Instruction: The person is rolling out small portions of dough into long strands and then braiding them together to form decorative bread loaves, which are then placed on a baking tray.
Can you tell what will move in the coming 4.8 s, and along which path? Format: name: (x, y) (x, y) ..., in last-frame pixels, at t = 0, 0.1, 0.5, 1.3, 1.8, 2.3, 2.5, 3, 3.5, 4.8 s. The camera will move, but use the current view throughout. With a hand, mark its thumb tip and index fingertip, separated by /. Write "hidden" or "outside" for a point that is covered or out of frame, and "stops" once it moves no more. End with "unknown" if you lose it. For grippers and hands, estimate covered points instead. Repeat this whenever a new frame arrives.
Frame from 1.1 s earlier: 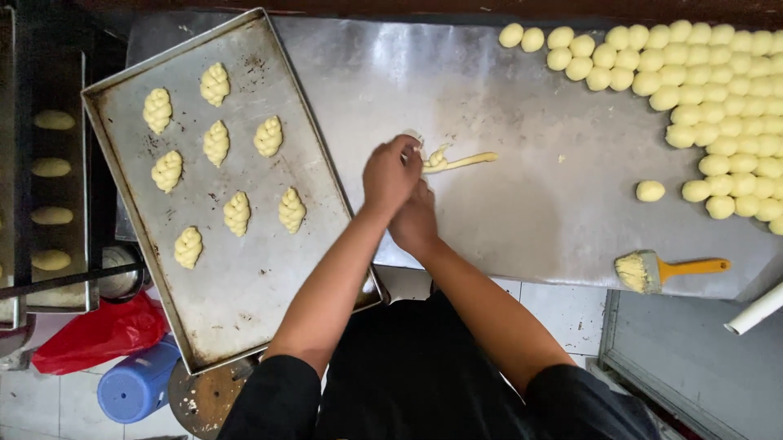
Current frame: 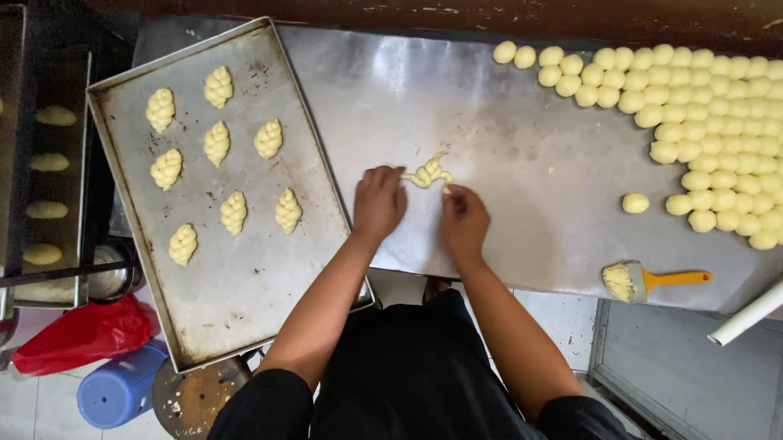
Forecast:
left hand: (401, 192)/(403, 172) (416, 196)/(415, 179) (452, 192)/(448, 184) (400, 178)/(396, 174) (450, 220)/(443, 195) (408, 196)/(405, 185) (415, 194)/(413, 192) (425, 230)/(432, 212) (419, 207)/(417, 206) (427, 215)/(426, 216)
right hand: (449, 196)/(450, 190) (462, 190)/(463, 184) (482, 177)/(480, 172) (411, 213)/(417, 191) (457, 229)/(462, 219) (436, 198)/(444, 200) (418, 217)/(417, 204) (433, 207)/(435, 205) (435, 229)/(424, 212) (463, 194)/(452, 177)

